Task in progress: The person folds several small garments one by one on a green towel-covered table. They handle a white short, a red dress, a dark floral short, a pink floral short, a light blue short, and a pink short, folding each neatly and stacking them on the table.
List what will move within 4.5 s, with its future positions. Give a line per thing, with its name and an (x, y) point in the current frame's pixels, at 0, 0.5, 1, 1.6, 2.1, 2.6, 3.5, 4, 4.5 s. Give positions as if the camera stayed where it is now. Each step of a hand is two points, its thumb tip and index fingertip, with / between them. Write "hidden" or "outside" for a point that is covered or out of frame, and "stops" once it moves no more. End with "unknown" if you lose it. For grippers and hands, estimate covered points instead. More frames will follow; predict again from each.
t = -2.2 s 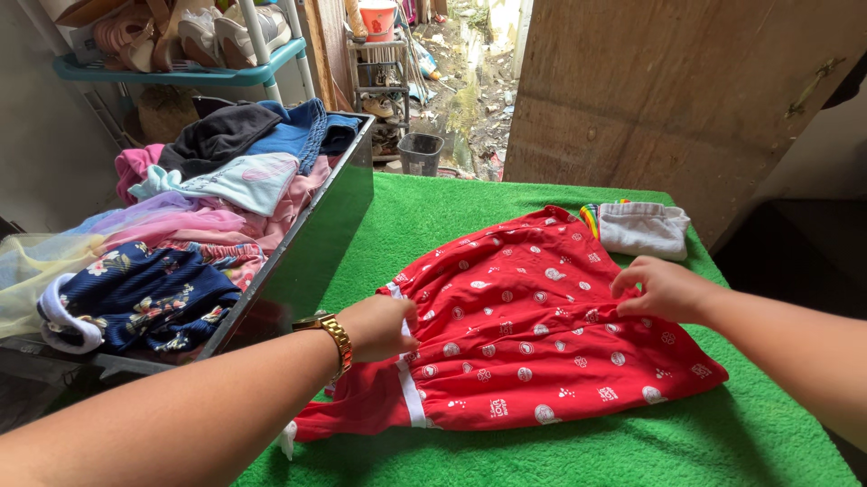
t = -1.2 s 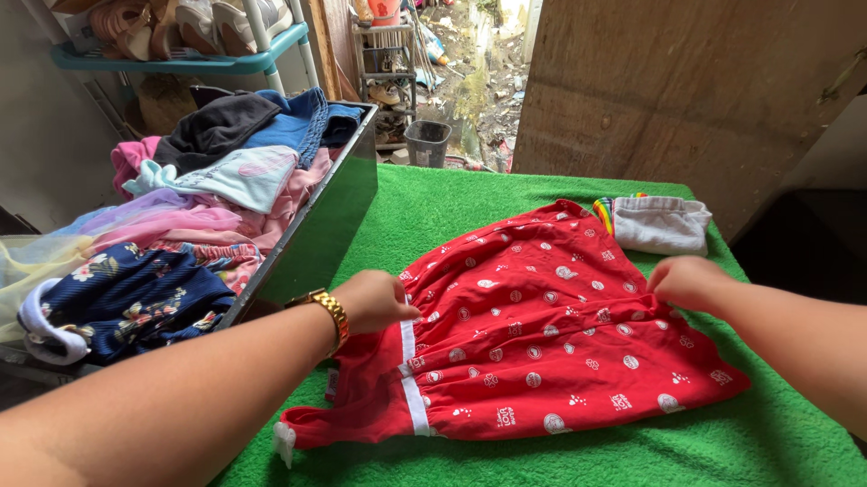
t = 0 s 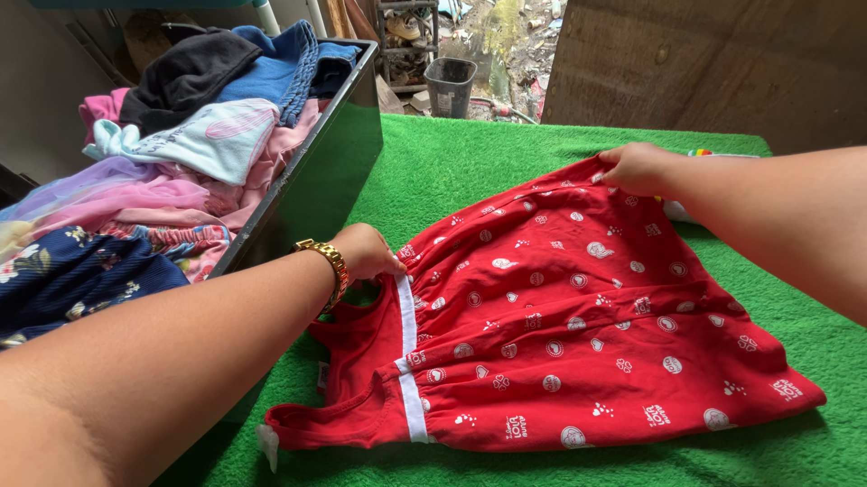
red patterned dress: (549, 325) (550, 314) (539, 321) (564, 343) (553, 348) (548, 350) (482, 401) (463, 364) (411, 373)
left hand: (404, 272)/(388, 274) (396, 267)/(385, 256) (380, 285)/(384, 274) (404, 384)/(413, 373) (373, 327)/(375, 302) (325, 345)/(306, 341) (366, 269)/(422, 287) (412, 348)/(410, 345) (321, 360)/(315, 342)
right hand: (600, 183)/(602, 158) (663, 164)/(640, 153) (686, 173)/(671, 160) (751, 311)/(754, 297) (712, 254)/(723, 259) (700, 309)/(712, 305) (428, 307)/(393, 283) (535, 341)/(527, 308) (509, 328)/(527, 287)

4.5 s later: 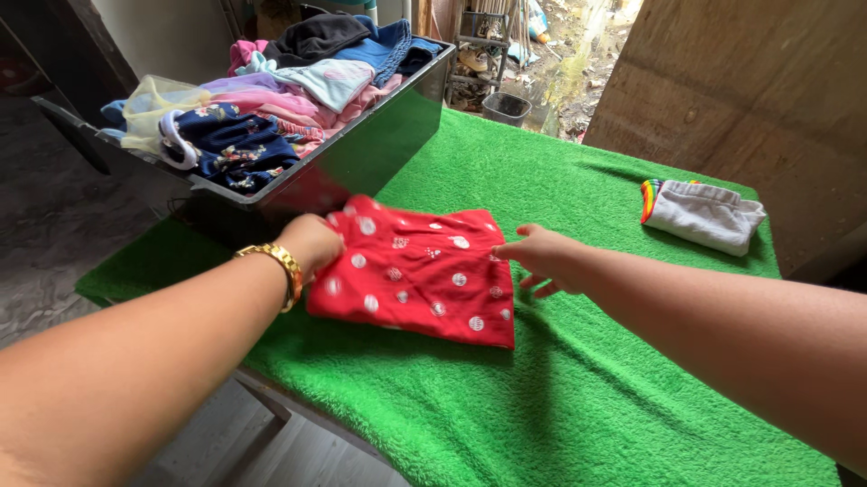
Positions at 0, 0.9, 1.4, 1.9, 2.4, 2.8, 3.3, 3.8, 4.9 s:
red patterned dress: (413, 273) (423, 271) (481, 225) (587, 246) (727, 315) (690, 322) (694, 323) (684, 326) hidden
left hand: (354, 243)/(350, 236) (405, 312)/(382, 249) (394, 168)/(460, 260) (549, 142)/(622, 200) (686, 173)/(753, 231) (665, 276)/(670, 274) (639, 324)/(651, 267) (604, 346)/(658, 304) outside
right hand: (491, 253)/(514, 239) (474, 262)/(495, 271) (511, 221)/(486, 187) (625, 336)/(599, 301) (822, 302)/(825, 270) (755, 326)/(790, 280) (766, 364)/(768, 300) (711, 322)/(735, 276) (116, 320)/(137, 317)

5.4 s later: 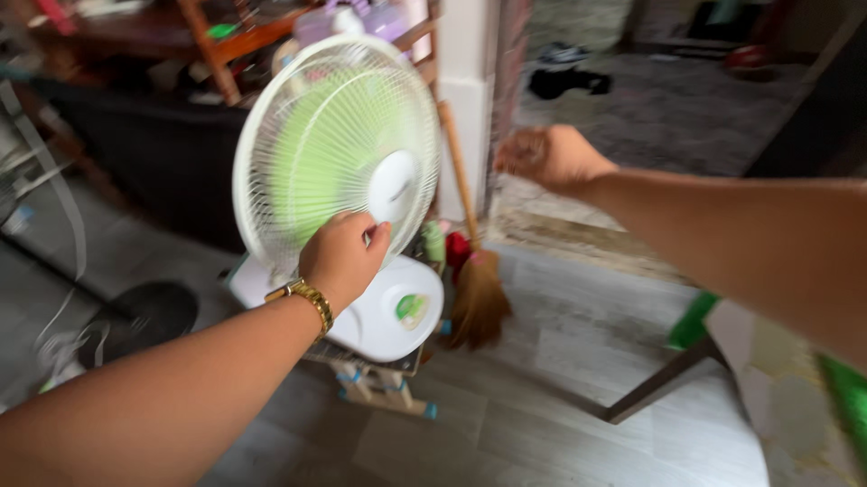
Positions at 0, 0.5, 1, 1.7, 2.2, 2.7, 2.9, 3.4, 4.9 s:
white and green desk fan: (359, 183) (368, 176) (356, 182) (347, 200) (352, 196) (354, 194) (353, 191) (350, 191) hidden
left hand: (384, 227)/(369, 239) (245, 198)/(205, 195) (241, 186)/(236, 189) (172, 178)/(200, 185) (184, 165)/(208, 190) (187, 156)/(202, 193) (185, 153)/(203, 192) (185, 161)/(204, 194) (810, 426)/(798, 431)
right hand: (500, 165)/(507, 153) (396, 71)/(415, 18) (367, 95)/(364, 40) (406, 94)/(421, 62) (432, 80)/(458, 97) (424, 68)/(453, 104) (419, 61)/(446, 95) (417, 62)/(442, 97) outside

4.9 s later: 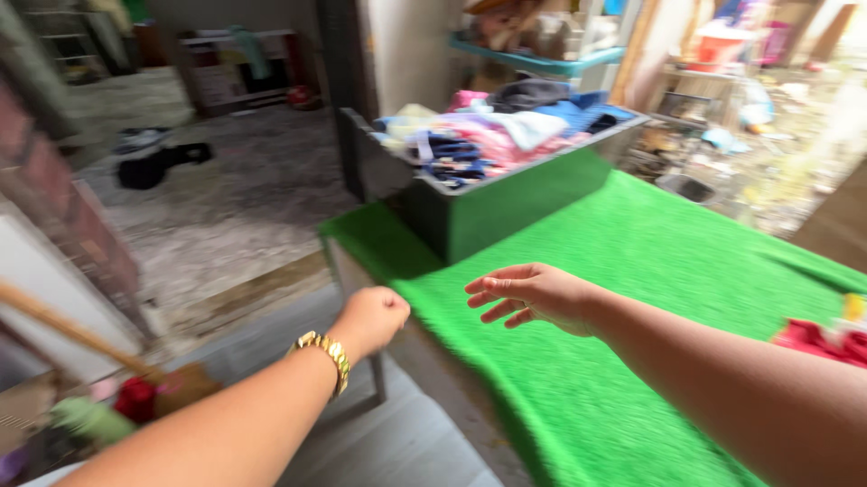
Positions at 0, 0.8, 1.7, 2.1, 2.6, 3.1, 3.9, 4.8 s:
navy floral shorts: (450, 156) (466, 150) (644, 225) (664, 382) (629, 305) (701, 302) (596, 256) (719, 234)
left hand: (405, 309)/(406, 316) (509, 181)/(479, 176) (631, 146)/(627, 161) (612, 303)/(604, 241) (608, 276)/(573, 261) (627, 232)/(604, 207) (567, 197)/(551, 198) (641, 182)/(641, 191)
right hand: (488, 282)/(470, 290) (639, 319)/(624, 298) (662, 267)/(644, 208) (620, 301)/(604, 279) (643, 223)/(626, 198) (664, 190)/(630, 175) (641, 196)/(601, 207) (709, 169)/(618, 193)

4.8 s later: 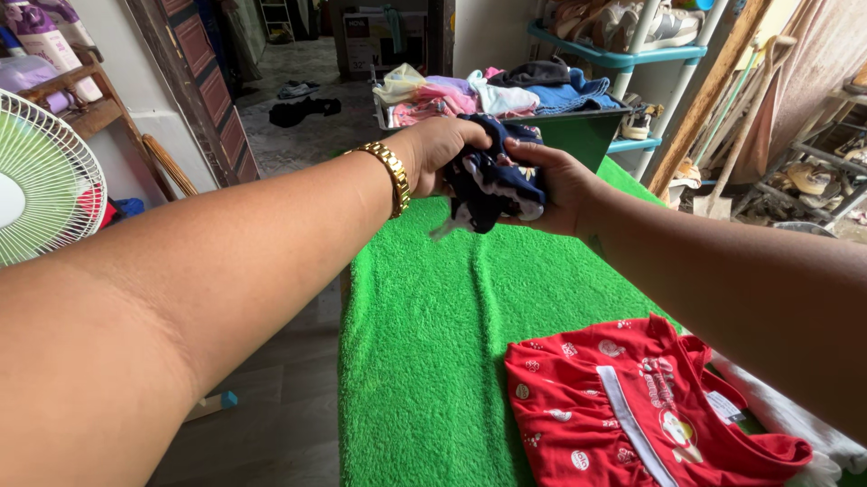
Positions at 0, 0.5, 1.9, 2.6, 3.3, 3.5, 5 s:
navy floral shorts: (490, 179) (548, 199) (790, 356) (801, 397) (763, 339) stops
pink floral shorts: (417, 112) (417, 112) (417, 112) (417, 112) (417, 112) (417, 112) (401, 98)
left hand: (488, 138)/(494, 148) (541, 157)/(564, 157) (631, 279)/(618, 275) (614, 317)/(621, 290) (456, 233)/(459, 205) (400, 189)/(400, 161) (348, 175)/(349, 150)
right hand: (518, 129)/(482, 149) (615, 137)/(528, 174) (761, 326)/(747, 322) (718, 376)/(702, 329) (571, 183)/(565, 149) (492, 142)/(490, 109) (412, 87)/(408, 90)

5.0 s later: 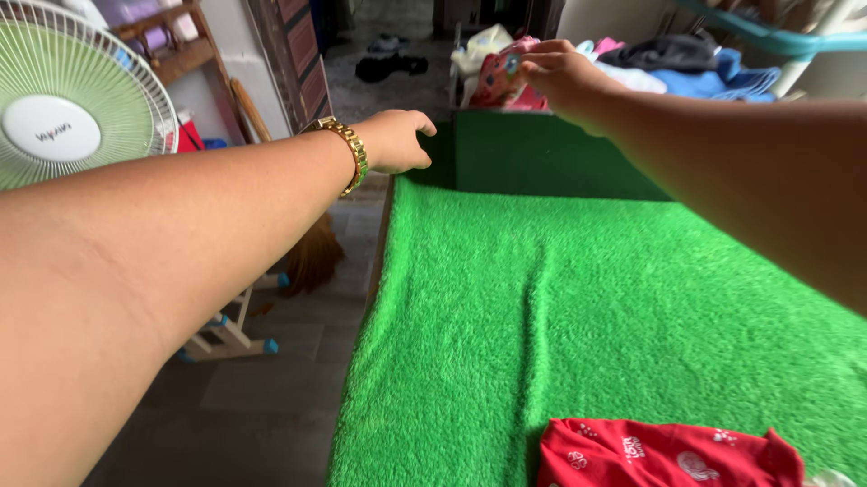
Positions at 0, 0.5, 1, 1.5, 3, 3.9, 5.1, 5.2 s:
pink floral shorts: (504, 78) (583, 46) (587, 156) (608, 189) (534, 289) (534, 296) (592, 304) (590, 306)
left hand: (422, 164)/(429, 132) (528, 36)/outside outside (544, 90)/(543, 78) (448, 350)/(463, 343) (375, 279)/(393, 261) (549, 298)/(597, 287) (529, 318)/(588, 303)
right hand: (521, 66)/(514, 67) outside (612, 77)/(584, 10) (641, 49)/(631, 22) (657, 329)/(652, 334) (493, 423)/(459, 384) (657, 388)/(637, 334) (653, 414)/(617, 341)

